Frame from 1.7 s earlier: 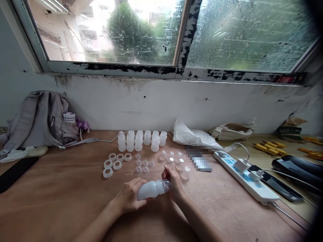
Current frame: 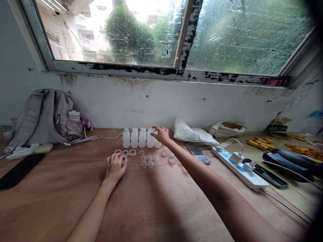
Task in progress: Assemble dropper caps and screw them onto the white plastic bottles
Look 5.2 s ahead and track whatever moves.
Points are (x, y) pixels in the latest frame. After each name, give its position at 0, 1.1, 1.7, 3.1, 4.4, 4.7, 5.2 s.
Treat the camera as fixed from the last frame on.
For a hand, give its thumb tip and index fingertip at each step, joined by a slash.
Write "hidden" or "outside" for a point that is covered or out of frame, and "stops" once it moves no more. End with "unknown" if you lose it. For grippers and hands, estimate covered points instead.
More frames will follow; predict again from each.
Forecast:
white screw collar ring: (123, 159) (138, 168) (146, 174) (150, 172) (150, 175) (149, 178) (150, 172)
clear silicone dropper tip: (150, 164) (150, 164) (151, 164) (147, 173) (148, 177) (148, 180) (149, 175)
left hand: (125, 161)/(125, 158) (140, 169)/(139, 170) (149, 175)/(147, 174) (153, 178)/(150, 168) (149, 174)/(149, 173) (147, 177)/(147, 177) (149, 172)/(148, 172)
right hand: (151, 133)/(152, 129) (156, 147)/(154, 145) (154, 167)/(153, 164) (156, 175)/(153, 166) (153, 173)/(150, 171) (152, 175)/(152, 178) (152, 173)/(150, 170)

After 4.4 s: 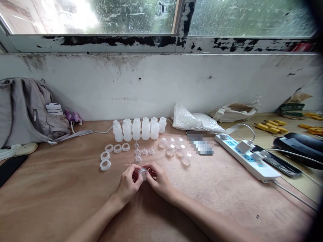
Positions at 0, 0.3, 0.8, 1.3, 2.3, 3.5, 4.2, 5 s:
right hand: (146, 172)/(143, 169) (144, 175)/(144, 178) (145, 172)/(142, 168) (145, 170)/(143, 168) (143, 172)/(143, 175) (146, 173)/(145, 176) (146, 175)/(145, 177) (145, 168)/(146, 173)

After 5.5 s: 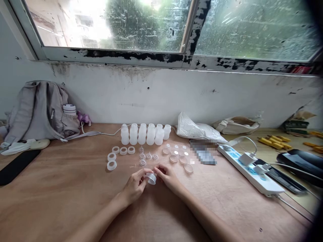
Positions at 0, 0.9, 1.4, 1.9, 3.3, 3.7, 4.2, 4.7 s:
white plastic bottle: (159, 137) (159, 138) (161, 140) (157, 168) (153, 171) (154, 173) (153, 172) (153, 168)
white screw collar ring: (151, 179) (141, 170) (137, 165) (139, 164) stops
clear silicone dropper tip: (148, 176) (141, 166) (140, 163) (138, 162) stops
left hand: (148, 177)/(153, 174) (143, 166)/(142, 163) (137, 163)/(139, 158) (138, 161)/(140, 159) (143, 167)/(139, 160) (141, 165)/(139, 159) stops
right hand: (155, 167)/(155, 172) (162, 138)/(163, 132) (164, 140)/(167, 135) (160, 166)/(163, 156) (155, 177)/(153, 166) (155, 171)/(155, 165) (159, 164)/(151, 172) (159, 166)/(157, 168)

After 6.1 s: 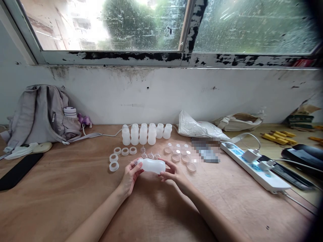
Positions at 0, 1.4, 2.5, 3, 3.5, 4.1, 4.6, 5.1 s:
white plastic bottle: (153, 166) (153, 168) (157, 173) (152, 175) (152, 174) (148, 174) (144, 179) (149, 183)
white screw collar ring: (140, 163) (140, 165) (144, 169) (140, 164) (142, 161) (141, 162) (150, 165) (160, 174)
clear silicone dropper tip: (135, 162) (135, 163) (139, 169) (136, 161) (139, 157) (138, 156) (152, 159) (165, 171)
clear dome cap: (192, 166) (192, 166) (192, 166) (192, 166) (192, 166) (191, 161) (171, 160) (170, 167)
left hand: (141, 163)/(141, 158) (141, 162)/(143, 162) (147, 172)/(147, 165) (139, 163)/(138, 155) (146, 169)/(144, 158) (146, 169)/(143, 158) (147, 175)/(148, 163) (155, 183)/(154, 171)
right hand: (161, 172)/(158, 159) (159, 171)/(157, 166) (163, 166)/(160, 179) (158, 169)/(152, 181) (157, 169)/(148, 180) (190, 160)/(191, 155) (175, 156)/(173, 154) (171, 159)/(171, 164)

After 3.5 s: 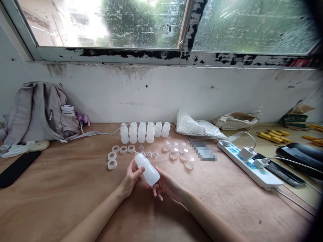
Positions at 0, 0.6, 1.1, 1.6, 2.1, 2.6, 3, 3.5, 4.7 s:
white plastic bottle: (149, 172) (146, 172) (142, 177) (147, 180) (147, 181) (144, 181) (144, 182) (147, 185) (154, 186)
white screw collar ring: (140, 159) (139, 159) (148, 162) (158, 172) (161, 177) (158, 179) (158, 180) (161, 184) (168, 185)
clear silicone dropper tip: (137, 155) (136, 154) (150, 157) (163, 168) (165, 175) (164, 179) (163, 179) (167, 184) (173, 185)
clear dome cap: (189, 164) (188, 159) (169, 158) (167, 165) (165, 175) (165, 179) (165, 179) (169, 184) (175, 185)
left hand: (144, 167)/(142, 156) (144, 166)/(141, 156) (145, 172)/(146, 160) (153, 180)/(152, 169) (152, 182)/(153, 171) (149, 182)/(146, 175) (149, 178)/(146, 176) (148, 173)/(144, 175) (155, 187)/(156, 179)
right hand: (155, 167)/(146, 178) (187, 158)/(189, 154) (173, 154)/(171, 152) (169, 157)/(169, 161) (161, 164)/(163, 174) (159, 171)/(160, 178) (159, 174)/(155, 175) (161, 166)/(158, 175) (162, 168)/(163, 178)

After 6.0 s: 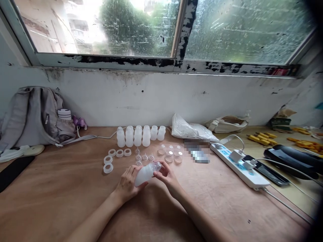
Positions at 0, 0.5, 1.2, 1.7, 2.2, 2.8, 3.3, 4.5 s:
white plastic bottle: (144, 175) (159, 150) (154, 138) stops
white screw collar ring: (153, 168) (171, 148) (155, 130) stops
white screw collar ring: (127, 152) (127, 152) (127, 152) (127, 152) (128, 159) (140, 169) (141, 172) (143, 174)
clear silicone dropper tip: (157, 166) (176, 148) hidden hidden hidden hidden hidden hidden
clear silicone dropper tip: (151, 157) (151, 157) (151, 157) (151, 157) (155, 159) (147, 167) (145, 172) (144, 173)
clear dome cap: (158, 166) (177, 148) (156, 128) stops
left hand: (147, 183)/(145, 169) (141, 175)/(140, 164) (130, 168)/(131, 162) (128, 163)/(127, 154) (129, 162)/(128, 158) (140, 175)/(141, 164) (142, 177)/(144, 167) (141, 171)/(142, 165)
right hand: (155, 173)/(156, 164) (172, 150)/(175, 143) (155, 134)/(157, 129) (156, 140)/(157, 133) (155, 159)/(153, 156) (146, 172)/(145, 165) (146, 170)/(145, 165) (144, 170)/(143, 170)

